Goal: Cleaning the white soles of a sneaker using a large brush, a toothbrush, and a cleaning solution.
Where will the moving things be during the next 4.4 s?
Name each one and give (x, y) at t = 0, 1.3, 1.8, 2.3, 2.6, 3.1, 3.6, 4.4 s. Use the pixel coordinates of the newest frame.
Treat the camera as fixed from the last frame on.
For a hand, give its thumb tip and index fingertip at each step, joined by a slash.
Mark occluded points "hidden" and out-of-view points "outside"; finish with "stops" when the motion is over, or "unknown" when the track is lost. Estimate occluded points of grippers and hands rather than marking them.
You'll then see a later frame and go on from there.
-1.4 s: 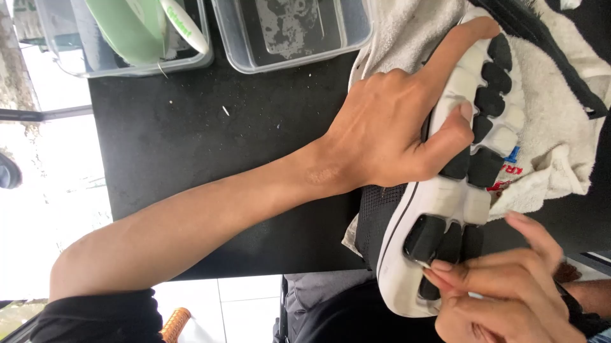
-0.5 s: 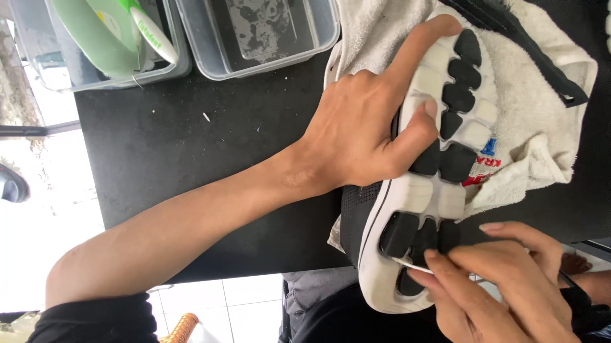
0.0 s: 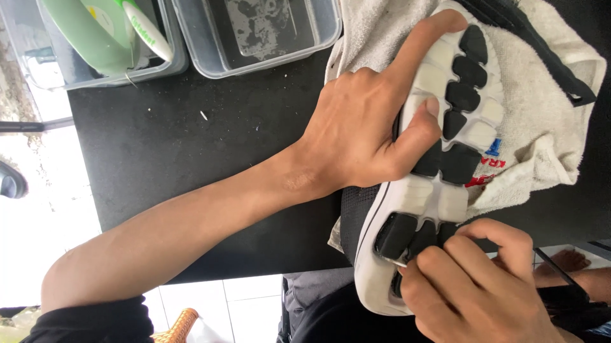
black sneaker with white sole: (432, 176) (429, 176) (419, 176) (425, 173) (434, 178) (440, 180) (428, 178) (427, 178)
white cotton swab: (401, 264) (435, 256) (384, 261) outside (496, 175) (583, 210) (415, 270) (400, 271)
left hand: (426, 107)/(451, 23) (432, 107)/(453, 18) (435, 109)/(453, 19) (438, 108)/(456, 21) (436, 108)/(462, 22) (434, 108)/(466, 21) (433, 110)/(456, 25) (429, 109)/(453, 22)
right hand: (413, 255)/(422, 291) (493, 255)/(447, 255) (409, 258)/(416, 264) (570, 167)/(575, 166) (515, 169)/(511, 194) (536, 206)/(519, 217) (440, 249)/(433, 285) (456, 264)/(405, 283)

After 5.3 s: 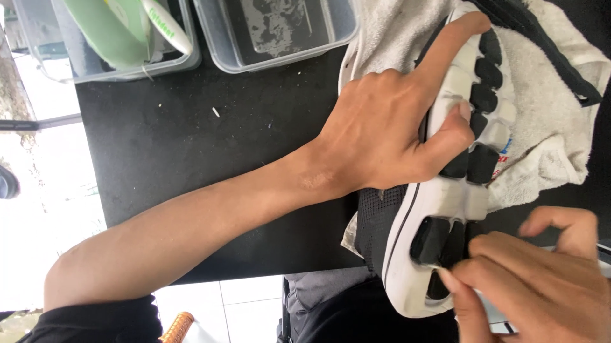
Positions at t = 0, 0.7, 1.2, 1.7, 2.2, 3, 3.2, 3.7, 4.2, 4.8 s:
white cotton swab: (434, 267) (425, 236) (414, 245) (410, 263) (411, 255) hidden hidden hidden hidden (595, 177)
right hand: (456, 259)/(467, 295) (477, 230)/(440, 243) (443, 246)/(436, 256) (434, 228)/(430, 266) (461, 222)/(447, 262) (466, 251)/(450, 279) (460, 231)/(441, 258) (453, 249)/(443, 267) (454, 262)/(442, 269) (551, 189)/(535, 193)

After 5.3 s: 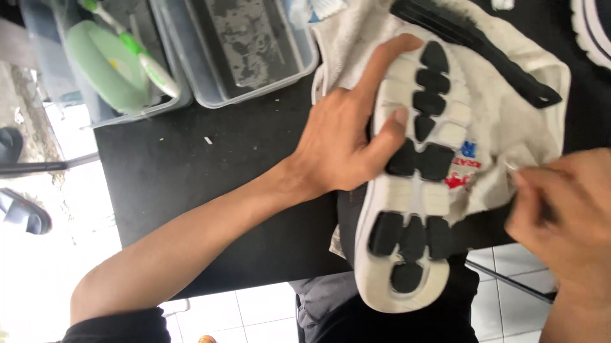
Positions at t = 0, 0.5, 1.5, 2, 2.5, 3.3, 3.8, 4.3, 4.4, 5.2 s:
black sneaker with white sole: (415, 179) (427, 179) (456, 190) (316, 115) (314, 209) (272, 191) (316, 199) (308, 187) (306, 184) (439, 182)
white cotton swab: (514, 168) hidden hidden (542, 195) (500, 190) hidden hidden hidden hidden hidden
large black brush: (482, 46) (482, 46) (482, 46) (482, 46) (482, 46) (467, 30) (474, 28) (470, 38) (484, 26) (495, 94)
left hand: (398, 111)/(408, 45) (415, 108)/(419, 39) (469, 117)/(456, 10) (327, 172)/(204, 171) (353, 239)/(319, 213) (260, 251)/(277, 254) (331, 241)/(307, 255) unknown
right hand: (531, 165)/(523, 186) (475, 198)/(479, 203) (491, 196)/(483, 199) (549, 197)/(552, 194) (516, 189)/(518, 197) (510, 3)/outside (479, 12)/outside (509, 40)/(503, 14) (523, 31)/(515, 6) (505, 102)/(522, 90)

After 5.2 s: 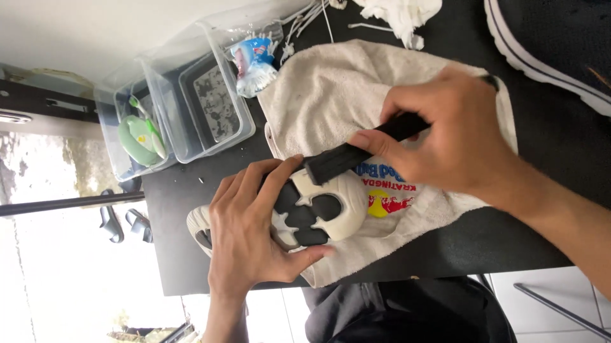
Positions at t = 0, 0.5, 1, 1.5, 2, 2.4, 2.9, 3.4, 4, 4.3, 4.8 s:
black sneaker with white sole: (282, 214) (276, 201) (279, 200) (273, 197) (278, 200) (275, 198) (272, 200) (269, 203) (263, 214) (262, 216) (246, 216)
large black brush: (401, 129) (391, 170) (426, 122) (413, 143) (402, 171) (407, 166) (411, 141) (418, 145) (242, 77) (236, 49) (315, 79)
left hand: (339, 248)/(297, 162) (307, 231)/(301, 163) (313, 227)/(310, 165) (311, 226)/(309, 164) (314, 230)/(313, 167) (310, 231)/(308, 164) (307, 228)/(306, 163) (312, 238)/(303, 164) (303, 245)/(282, 167) (301, 242)/(274, 174) (299, 229)/(286, 164)
right hand: (348, 148)/(386, 131) (365, 239)/(405, 164) (397, 192)/(426, 134) (377, 224)/(406, 161) (370, 232)/(418, 161) (379, 221)/(418, 151) (369, 205)/(422, 141) (382, 219)/(418, 145) (228, 102)/(231, 79) (210, 89)/(236, 87) (292, 83)/(321, 101)

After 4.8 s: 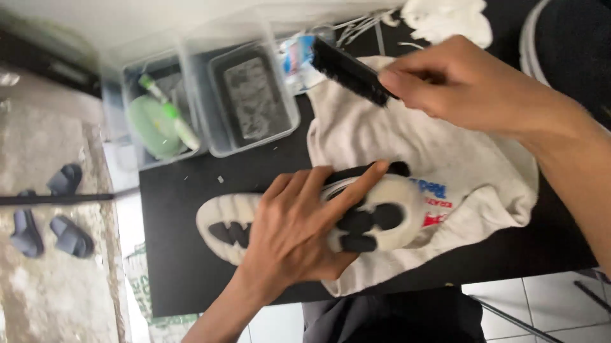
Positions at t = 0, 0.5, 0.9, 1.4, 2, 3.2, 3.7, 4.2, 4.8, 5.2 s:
black sneaker with white sole: (313, 217) (307, 192) (323, 182) (305, 203) (310, 192) (316, 191) (317, 190) (318, 194) (320, 198) (307, 203)
large black brush: (391, 86) (462, 156) (440, 162) (441, 149) (431, 174) (439, 164) (443, 153) (442, 162) (435, 171) (435, 195)
left hand: (363, 234)/(378, 162) (336, 250)/(367, 147) (396, 220)/(391, 153) (380, 255)/(387, 167) (377, 199)/(370, 159) (382, 214)/(372, 169) (379, 212)/(375, 166) (380, 214)/(376, 161) (390, 228)/(374, 167) (383, 245)/(373, 164)
right hand: (379, 85)/(406, 106) (457, 207)/(431, 161) (430, 219)/(429, 163) (422, 211)/(430, 165) (412, 206)/(436, 171) (432, 219)/(427, 165) (424, 214)/(432, 168) (426, 222)/(434, 163) (426, 238)/(434, 172) (426, 240)/(428, 200)

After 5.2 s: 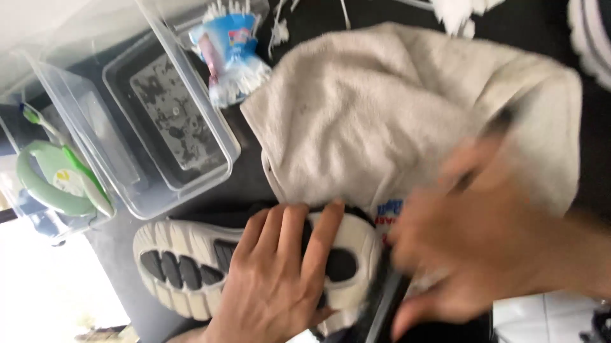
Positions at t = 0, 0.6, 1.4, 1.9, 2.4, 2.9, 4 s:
black sneaker with white sole: (258, 265) (249, 276) (252, 275) (257, 272) (260, 274) (262, 275) (266, 267)
large black brush: (420, 243) (418, 254) (423, 265) (453, 202) (431, 264) (424, 237) (434, 194)
left hand: (360, 294)/(336, 205) (309, 257)/(325, 208) (337, 304)/(325, 213) (325, 291)/(334, 216) (322, 283)/(335, 215) (328, 286)/(337, 219) (326, 299)/(342, 222)
right hand: (406, 314)/(412, 249) (381, 323)/(419, 243) (362, 340)/(442, 255) (400, 316)/(437, 239) (388, 329)/(437, 233) outside/(438, 260) (422, 319)/(441, 216)

